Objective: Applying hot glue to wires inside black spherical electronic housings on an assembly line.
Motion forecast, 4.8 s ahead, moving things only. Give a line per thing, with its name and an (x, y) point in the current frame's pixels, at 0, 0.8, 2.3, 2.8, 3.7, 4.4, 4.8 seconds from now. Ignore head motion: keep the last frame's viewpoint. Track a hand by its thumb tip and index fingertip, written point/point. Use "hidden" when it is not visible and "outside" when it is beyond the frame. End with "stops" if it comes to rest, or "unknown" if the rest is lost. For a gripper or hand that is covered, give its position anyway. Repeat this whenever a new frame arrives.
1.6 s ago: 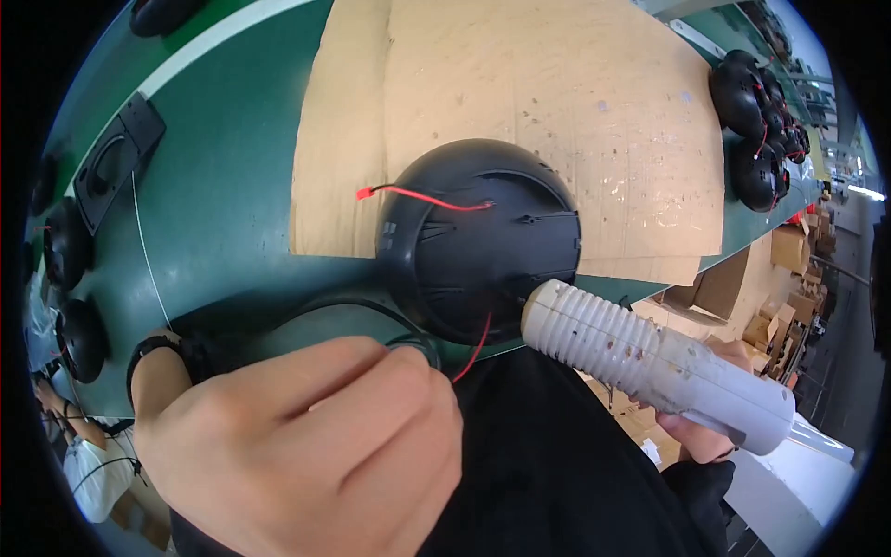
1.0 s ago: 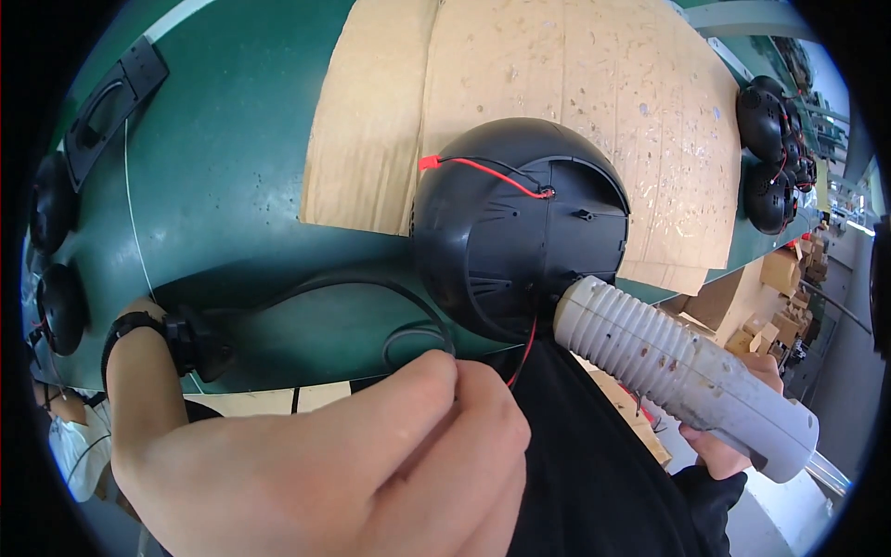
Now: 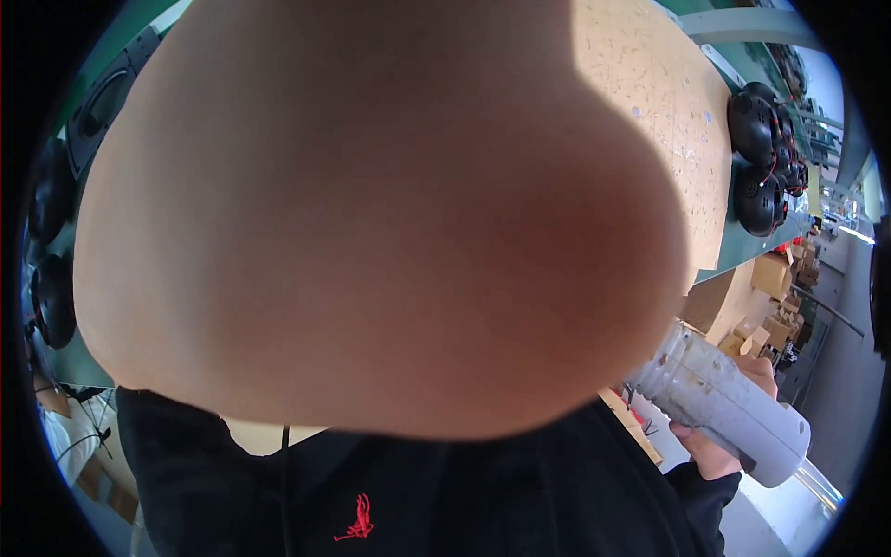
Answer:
white hot glue gun: (713, 397) (686, 368) (661, 337) (722, 276) (695, 288) (713, 271) (698, 311)
black spherical housing with wires: (560, 203) (578, 205) (506, 220) (572, 163) (727, 90) stops
black spherical housing with wires: outside outside outside outside outside (516, 217) (514, 214)
left hand: (447, 259)/(544, 209) (425, 313)/(472, 273) (355, 328)/(397, 64) (497, 297)/outside unknown
right hand: (653, 417)/(699, 366) (655, 408)/(694, 371) (643, 376)/(641, 350) (711, 296)/(710, 250) (685, 308)/(673, 274) (709, 331)/(675, 297) (694, 368)/(658, 330)

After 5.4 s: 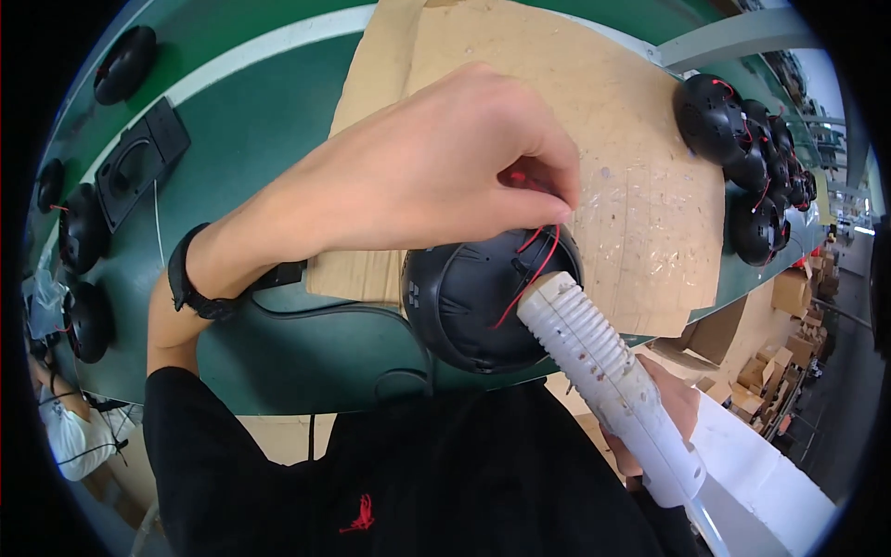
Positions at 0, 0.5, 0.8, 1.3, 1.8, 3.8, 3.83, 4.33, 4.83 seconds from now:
white hot glue gun: (617, 387) (626, 385) (626, 382) (629, 389) (632, 382) (648, 393) (647, 394) (638, 401) (654, 397)
black spherical housing with wires: (490, 290) (492, 298) (491, 298) (483, 299) (486, 298) (509, 303) (511, 301) (491, 276) (497, 281)
left hand: (548, 214)/(552, 199) (549, 207)/(550, 195) (553, 207)/(552, 194) (571, 206)/(556, 207) (501, 223)/(501, 212) (470, 285)/(505, 264) (458, 293)/(494, 271) (404, 415)/(428, 392) (434, 428)/(446, 425)
right hand: (591, 406)/(592, 380) (594, 393)/(610, 374) (599, 392)/(612, 375) (602, 396)/(618, 381) (604, 396)/(613, 370) (607, 429)/(630, 409) (606, 431)/(629, 410) (612, 448)/(628, 412) (618, 448)/(636, 412)

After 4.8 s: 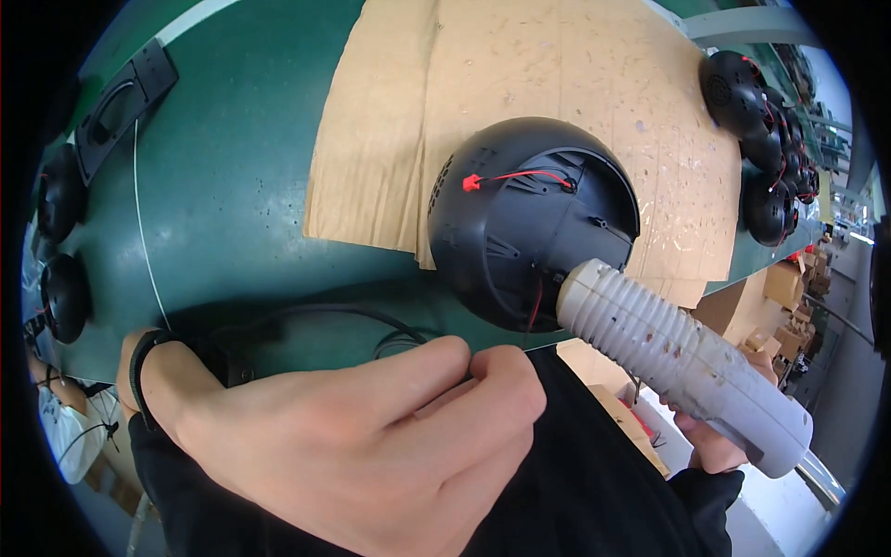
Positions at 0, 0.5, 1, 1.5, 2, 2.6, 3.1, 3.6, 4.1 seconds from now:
white hot glue gun: (689, 365) (693, 374) (700, 392) (714, 406) (699, 379) (715, 372) (712, 332) (720, 348) (730, 352)
black spherical housing with wires: (533, 224) (531, 221) (594, 180) hidden hidden (575, 289) (554, 298) (560, 244) (560, 231)
left hand: (468, 398)/(489, 394) (472, 400)/(488, 373) (464, 282)/(541, 248) (497, 241)/(573, 234) (479, 230)/(559, 231) (502, 222)/(572, 228) (488, 232)/(535, 239) (477, 201)/(531, 204) (463, 205)/(515, 201)
right hand: (652, 419)/(669, 381) (669, 417)/(693, 376) (673, 417)/(704, 379) (677, 414)/(713, 377) (688, 406)/(728, 375) (678, 412)/(732, 376) (723, 402)/(690, 336) (747, 378)/(703, 338) (689, 411)/(693, 340)

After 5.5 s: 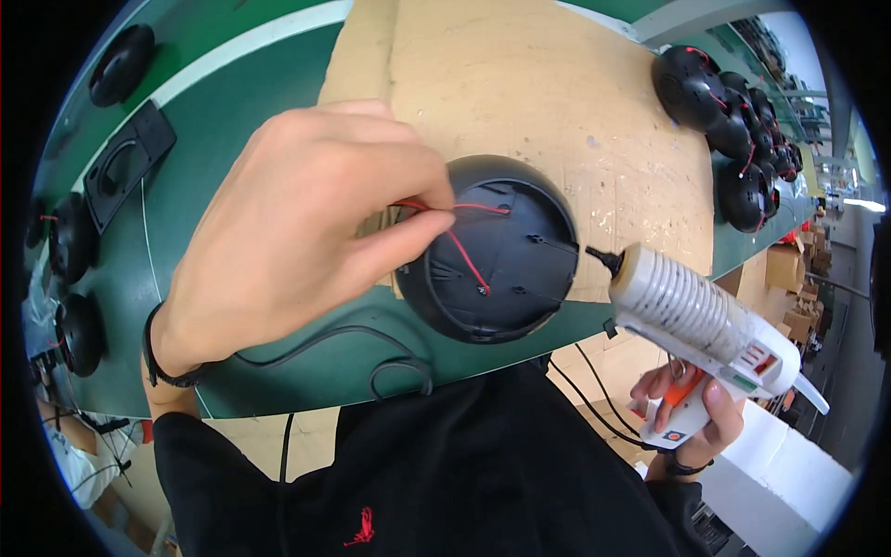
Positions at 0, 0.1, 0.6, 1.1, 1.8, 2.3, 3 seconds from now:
white hot glue gun: (703, 326) (703, 314) (671, 313) (639, 299) (676, 309) (729, 298) (714, 343)
black spherical housing with wires: (487, 249) (487, 249) (476, 245) (472, 246) (475, 248) (503, 191) (707, 186)
left hand: (415, 223)/(424, 199) (413, 249)/(449, 182) (433, 328)/(495, 126) (430, 328)/(477, 132) (419, 289)/(450, 164) (474, 313)/(509, 27) outside
right hand: (714, 392)/(679, 357) (711, 379)/(675, 359) (648, 368)/(627, 334) (635, 345)/(613, 297) (676, 359)/(652, 298) (712, 321)/(728, 274) (700, 353)/(695, 324)

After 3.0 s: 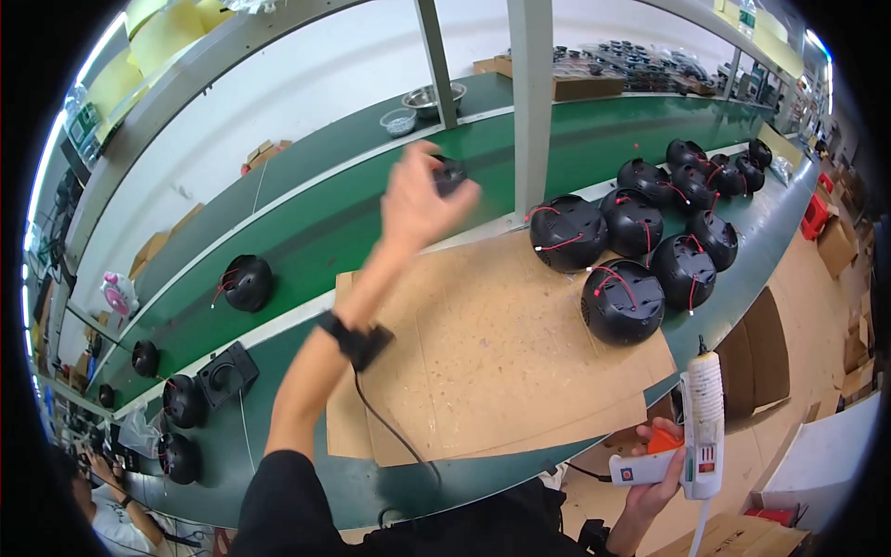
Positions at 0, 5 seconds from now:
white hot glue gun: (700, 429) (580, 456)
black spherical housing with wires: (445, 177) (466, 440)
left hand: (477, 202)/(428, 149) (386, 360)/(389, 356)
right hand: (685, 447)/(673, 424) (555, 525)/(577, 459)

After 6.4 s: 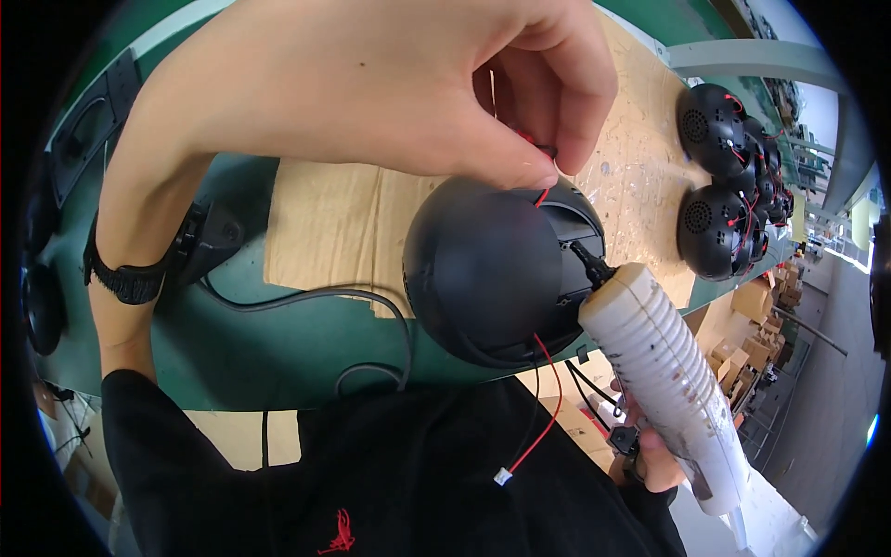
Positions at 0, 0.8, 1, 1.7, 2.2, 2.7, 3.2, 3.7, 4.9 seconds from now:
white hot glue gun: (668, 387) (674, 362) (644, 383) (676, 393) (683, 396) (677, 398) (687, 406) (679, 388) (676, 366)
black spherical housing with wires: (504, 267) (508, 278) (547, 280) (504, 262) (502, 264) (510, 264) (502, 303) (494, 339) (509, 297)
left hand: (547, 163)/(548, 149) (508, 177)/(566, 158) (439, 416)/(533, 373) (456, 443)/(482, 416) (469, 442)/(496, 412) (443, 427)/(509, 374) (514, 365)/(546, 343) (544, 247)/(582, 239) (428, 285)/(474, 267)
right hand: (602, 430)/(637, 375) (653, 419)/(630, 374) (615, 425)/(624, 385) (664, 436)/(691, 382) (672, 444)/(730, 378) (644, 440)/(690, 406) (656, 440)/(679, 418) (663, 436)/(711, 381) (670, 424)/(656, 352)

